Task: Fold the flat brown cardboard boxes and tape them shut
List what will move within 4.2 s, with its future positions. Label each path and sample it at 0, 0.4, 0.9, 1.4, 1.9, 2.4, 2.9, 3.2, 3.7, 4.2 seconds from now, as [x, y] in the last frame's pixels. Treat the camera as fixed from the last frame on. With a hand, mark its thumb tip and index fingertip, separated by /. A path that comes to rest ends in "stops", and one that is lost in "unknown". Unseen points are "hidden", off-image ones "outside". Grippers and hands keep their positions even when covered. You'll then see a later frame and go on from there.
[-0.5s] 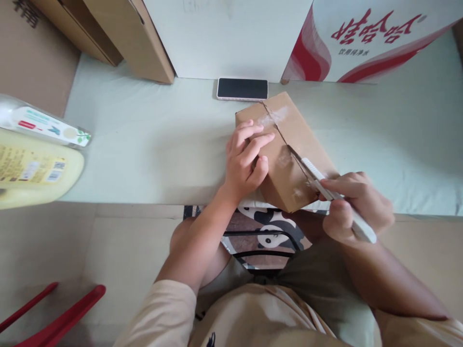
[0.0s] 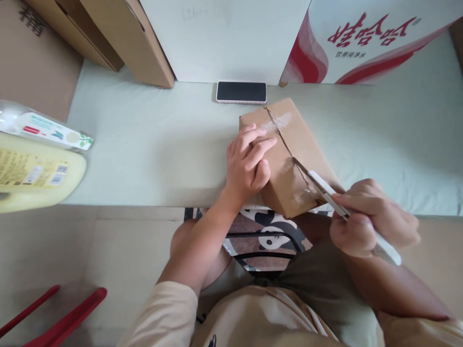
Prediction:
small brown cardboard box: [289, 156] [290, 158] [262, 140] [266, 139] [274, 128] [274, 125] [276, 158] [261, 146] [284, 134] [278, 131]
white utility knife: [344, 210] [328, 171] [320, 151] [317, 144] stops
left hand: [265, 161]/[274, 140] [257, 164]/[269, 141] [219, 141]/[235, 126] [227, 137]/[220, 127] [231, 136]/[233, 133] [225, 138]/[222, 143] [230, 144]/[224, 142] [220, 134]/[214, 135] [228, 145]/[233, 128] [234, 142]/[232, 126]

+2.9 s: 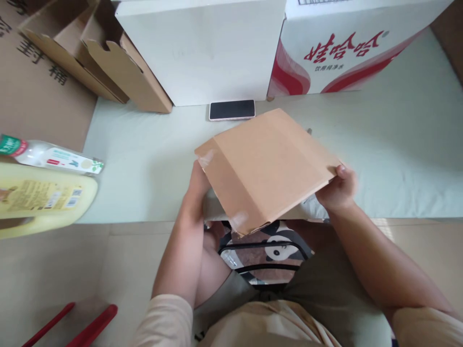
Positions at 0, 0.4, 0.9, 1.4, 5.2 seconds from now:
small brown cardboard box: [266, 170] [251, 159] [272, 147] [267, 144] [406, 59]
left hand: [222, 160]/[217, 158] [212, 152]/[207, 152] [220, 161]/[224, 145] [226, 157]/[223, 143] [217, 166]/[226, 161]
right hand: [335, 163]/[321, 169] [319, 155]/[316, 152] [314, 157]/[307, 151] [321, 155]/[310, 147] [324, 134]/[323, 131]

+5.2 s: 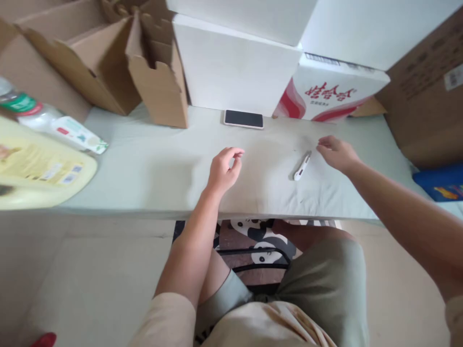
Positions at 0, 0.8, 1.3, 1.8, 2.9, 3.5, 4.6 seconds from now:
small brown cardboard box: [159, 77] [166, 79] [264, 151] [266, 153] [266, 155] [268, 155] [271, 129]
left hand: [237, 160]/[245, 156] [212, 155]/[214, 147] [208, 146]/[217, 131] [228, 135]/[233, 139] [237, 135]/[239, 129] [235, 134]/[239, 134] [230, 143]/[235, 151]
right hand: [318, 147]/[317, 145] [191, 96]/[193, 96] unknown

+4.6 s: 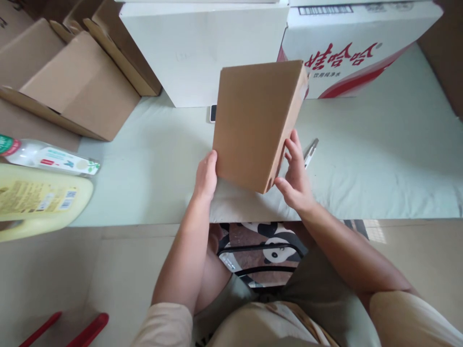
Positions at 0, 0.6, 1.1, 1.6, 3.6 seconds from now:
small brown cardboard box: [259, 123] [257, 147] [245, 158] [235, 176] [277, 188]
left hand: [210, 149]/[221, 154] [229, 157]/[239, 160] [209, 148]/[205, 136] [214, 155]/[212, 142] [240, 169]/[249, 154]
right hand: [274, 183]/[284, 139] [279, 185]/[266, 160] [264, 198]/[247, 177] [254, 218]/[235, 199] unknown

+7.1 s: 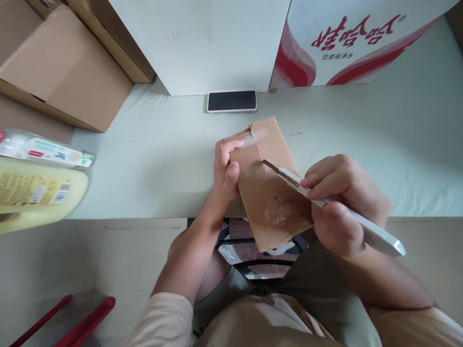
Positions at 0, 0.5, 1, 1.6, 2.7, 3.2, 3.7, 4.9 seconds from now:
white utility knife: [333, 207] [341, 210] [334, 203] [341, 215] [370, 276] [408, 226] [441, 182] [329, 154]
small brown cardboard box: [269, 183] [270, 183] [269, 184] [278, 182] [280, 176] [280, 176] [280, 176] [253, 161]
left hand: [233, 170]/[241, 143] [233, 168]/[240, 146] [233, 167]/[239, 145] [241, 166]/[244, 146] [243, 166]/[243, 143] [242, 165]/[243, 143] [242, 166]/[243, 143] [192, 145]/[201, 132]
right hand: [290, 204]/[287, 201] [338, 205]/[297, 200] [312, 190]/[306, 206] [319, 201]/[294, 195] [353, 274]/[334, 258] unknown

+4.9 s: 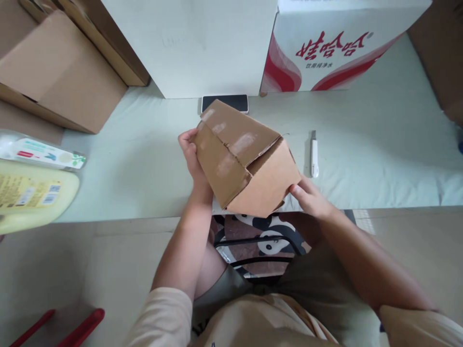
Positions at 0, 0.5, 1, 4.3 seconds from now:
small brown cardboard box: [246, 159] [251, 128] [253, 137] [245, 133]
left hand: [188, 145]/[197, 133] [206, 137]/[213, 138] [211, 143]/[211, 129] [188, 137]/[199, 136]
right hand: [288, 188]/[273, 166] [278, 177]/[295, 140] [279, 175]/[299, 142] [298, 152]/[292, 149]

